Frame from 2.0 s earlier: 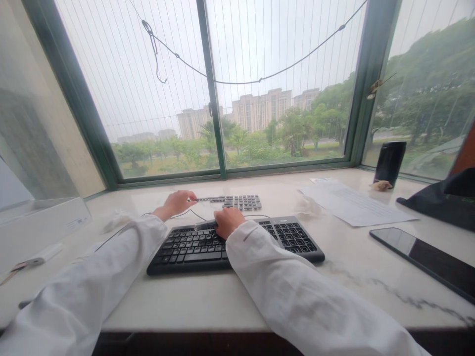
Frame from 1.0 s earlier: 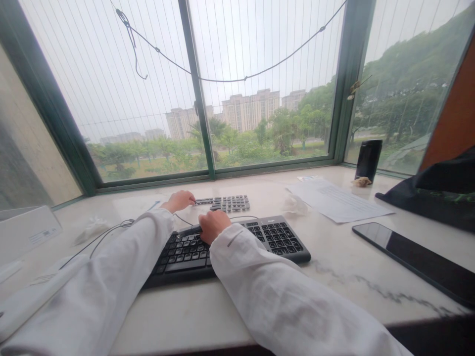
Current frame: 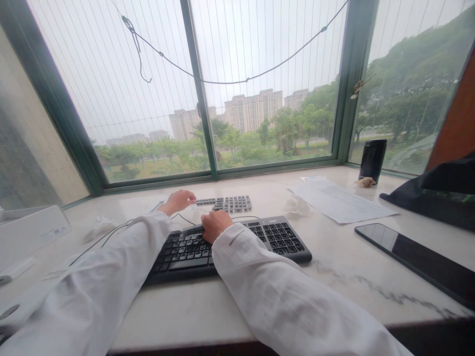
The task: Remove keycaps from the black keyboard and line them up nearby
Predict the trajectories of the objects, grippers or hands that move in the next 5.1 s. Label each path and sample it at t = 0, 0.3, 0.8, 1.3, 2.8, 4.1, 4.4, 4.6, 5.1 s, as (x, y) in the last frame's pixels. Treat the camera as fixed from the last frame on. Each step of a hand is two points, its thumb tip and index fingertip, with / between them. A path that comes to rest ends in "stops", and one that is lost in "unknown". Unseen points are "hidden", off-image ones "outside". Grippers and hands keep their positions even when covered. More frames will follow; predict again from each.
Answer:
dark gray keycap prying tool: (195, 229) (194, 228) (200, 215) (199, 204) (179, 214) (166, 227) (181, 208) (204, 191) (211, 213)
left hand: (195, 202)/(195, 201) (189, 203)/(188, 205) (188, 234)/(190, 233) (188, 245)/(193, 238) (188, 238)/(191, 233) unknown
right hand: (205, 231)/(206, 225) (206, 228)/(207, 223) (206, 216)/(208, 219) (181, 207)/(194, 217) (166, 220)/(174, 230) (163, 235)/(165, 236) (170, 211)/(177, 216) (195, 193)/(201, 202) (209, 232)/(211, 227)

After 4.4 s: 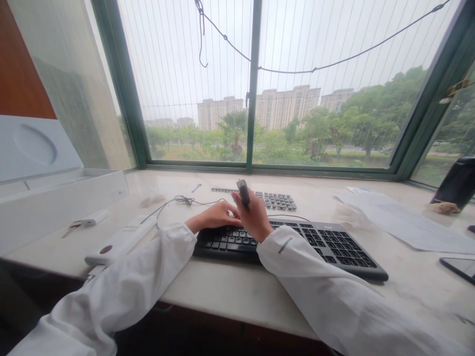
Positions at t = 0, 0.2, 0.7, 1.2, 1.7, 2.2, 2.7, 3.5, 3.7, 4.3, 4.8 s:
dark gray keycap prying tool: (244, 194) (265, 181) (262, 204) (259, 199) (254, 200) (257, 198) (255, 200) stops
small black keycap: hidden hidden (248, 218) (250, 214) (246, 216) (245, 213) (245, 212) (243, 211) stops
left hand: (242, 223)/(240, 222) (245, 225)/(245, 222) (245, 220)/(245, 220) (246, 220)/(247, 211) (246, 219)/(243, 215) (245, 217)/(241, 214) (242, 215)/(245, 209) (243, 214)/(245, 209) (242, 214)/(245, 209) (240, 212)/(240, 209) (240, 211)/(240, 209)
right hand: (235, 194)/(238, 201) (257, 182)/(258, 192) (260, 222)/(260, 218) (252, 214)/(253, 214) (246, 214)/(248, 217) (249, 211)/(250, 214) (246, 214)/(248, 215) (246, 214)/(246, 217) (245, 212)/(247, 216) (245, 211)/(247, 215) (247, 210)/(246, 211)

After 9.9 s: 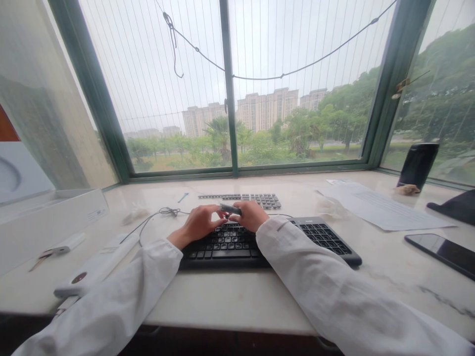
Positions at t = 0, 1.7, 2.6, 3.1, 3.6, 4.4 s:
dark gray keycap prying tool: (232, 210) (228, 220) (229, 220) (228, 220) (227, 216) (236, 194)
small black keycap: (226, 217) (217, 196) (221, 197) (222, 197) (215, 198) (197, 201)
left hand: (226, 218)/(222, 217) (216, 197)/(215, 196) (219, 197)/(219, 196) (221, 196)/(221, 196) (225, 195)/(222, 196) (224, 232)/(226, 227)
right hand: (231, 218)/(233, 216) (239, 222)/(238, 216) (239, 222)/(237, 217) (239, 222)/(237, 217) (239, 218)/(237, 214) (226, 197)/(230, 209)

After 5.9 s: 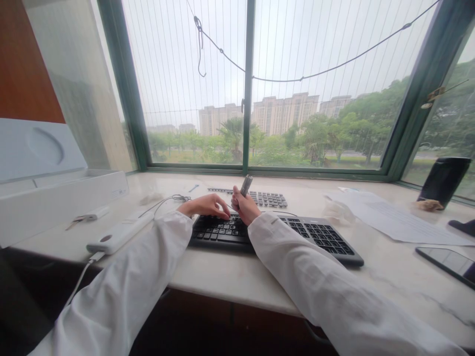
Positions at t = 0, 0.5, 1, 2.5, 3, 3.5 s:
right hand: (232, 184)/(238, 197) (227, 187)/(234, 197) (231, 185)/(235, 196) (224, 186)/(227, 195) (232, 183)/(234, 194) unknown

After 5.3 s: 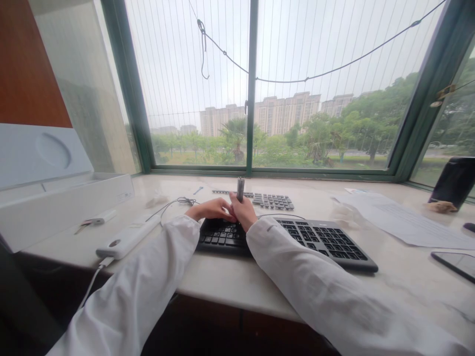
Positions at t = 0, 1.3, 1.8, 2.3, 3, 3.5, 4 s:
dark gray keycap prying tool: (240, 190) (234, 195) (223, 201) (229, 195) (236, 202) stops
right hand: (230, 192)/(231, 203) (227, 195)/(229, 207) (221, 205)/(220, 208) (229, 197)/(232, 203) (242, 207)/(241, 208) stops

